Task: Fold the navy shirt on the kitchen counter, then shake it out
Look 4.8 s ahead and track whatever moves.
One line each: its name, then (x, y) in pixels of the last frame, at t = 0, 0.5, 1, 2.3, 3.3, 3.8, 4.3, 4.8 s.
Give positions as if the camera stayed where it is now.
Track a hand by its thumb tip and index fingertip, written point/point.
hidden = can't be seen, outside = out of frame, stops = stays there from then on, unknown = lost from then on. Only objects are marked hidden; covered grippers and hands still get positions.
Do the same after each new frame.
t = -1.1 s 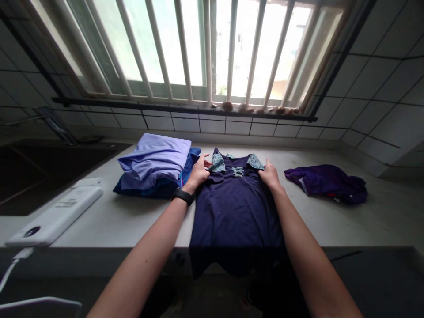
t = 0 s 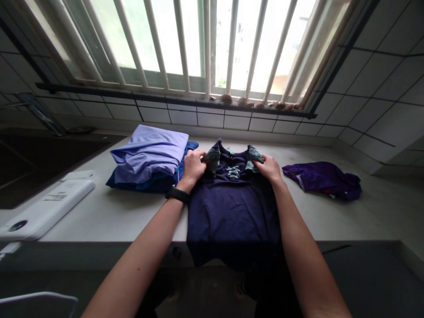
navy shirt with patterned sleeves: (235, 208) (239, 203) (235, 226) (237, 196) (240, 208) (236, 205) (228, 200) (224, 199)
left hand: (208, 160)/(208, 160) (212, 147)/(214, 145) (194, 230)/(205, 223) (188, 202)/(196, 197) (209, 209)/(217, 194) (216, 216)/(212, 197) (229, 221)/(223, 213) (216, 214)/(217, 196)

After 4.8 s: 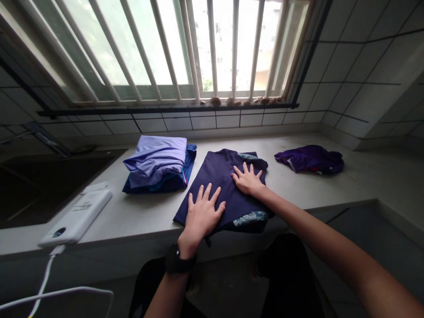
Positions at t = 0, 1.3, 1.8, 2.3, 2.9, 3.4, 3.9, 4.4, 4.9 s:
navy shirt with patterned sleeves: (227, 190) (229, 190) (236, 199) (231, 187) (226, 184) (229, 197) (235, 180) (235, 180) (241, 203)
left hand: (222, 202)/(220, 188) (219, 237)/(223, 206) (190, 212)/(199, 201) (220, 193)/(219, 182) (227, 198)/(213, 188) (208, 232)/(218, 214) (214, 167)/(219, 156) (228, 183)/(227, 174) (211, 229)/(221, 223)
right hand: (233, 174)/(234, 167) (261, 218)/(239, 208) (276, 206)/(263, 200) (239, 189)/(237, 177) (233, 185)/(225, 176) (248, 223)/(229, 208) (257, 177)/(253, 169) (241, 188)/(245, 175) (276, 222)/(264, 225)

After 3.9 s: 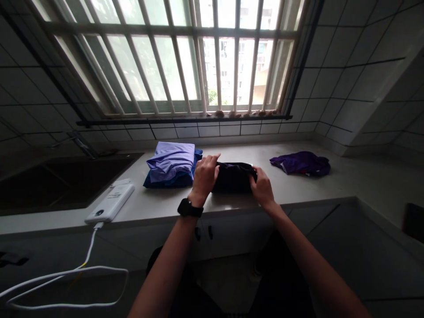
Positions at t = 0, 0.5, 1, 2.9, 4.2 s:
navy shirt with patterned sleeves: (234, 178) (234, 180) (238, 196) (238, 193) (247, 195)
left hand: (217, 167)/(221, 158) (228, 182)/(227, 175) (214, 215)/(222, 211) (179, 182)/(177, 170) (237, 206)/(234, 195)
right hand: (252, 175)/(248, 169) (240, 187)/(243, 175) (266, 210)/(257, 213) (284, 162)/(277, 164) (255, 170)/(245, 177)

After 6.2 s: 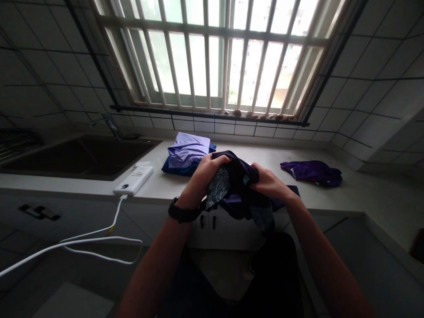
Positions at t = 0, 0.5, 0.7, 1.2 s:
navy shirt with patterned sleeves: (242, 187) (234, 142) (233, 160) (233, 187)
left hand: (229, 156)/(228, 159) (171, 58)/(175, 72) (212, 100)/(206, 100) (226, 172)/(224, 169)
right hand: (251, 184)/(250, 176) (280, 131)/(277, 129) (271, 137)/(271, 132) (246, 170)/(248, 167)

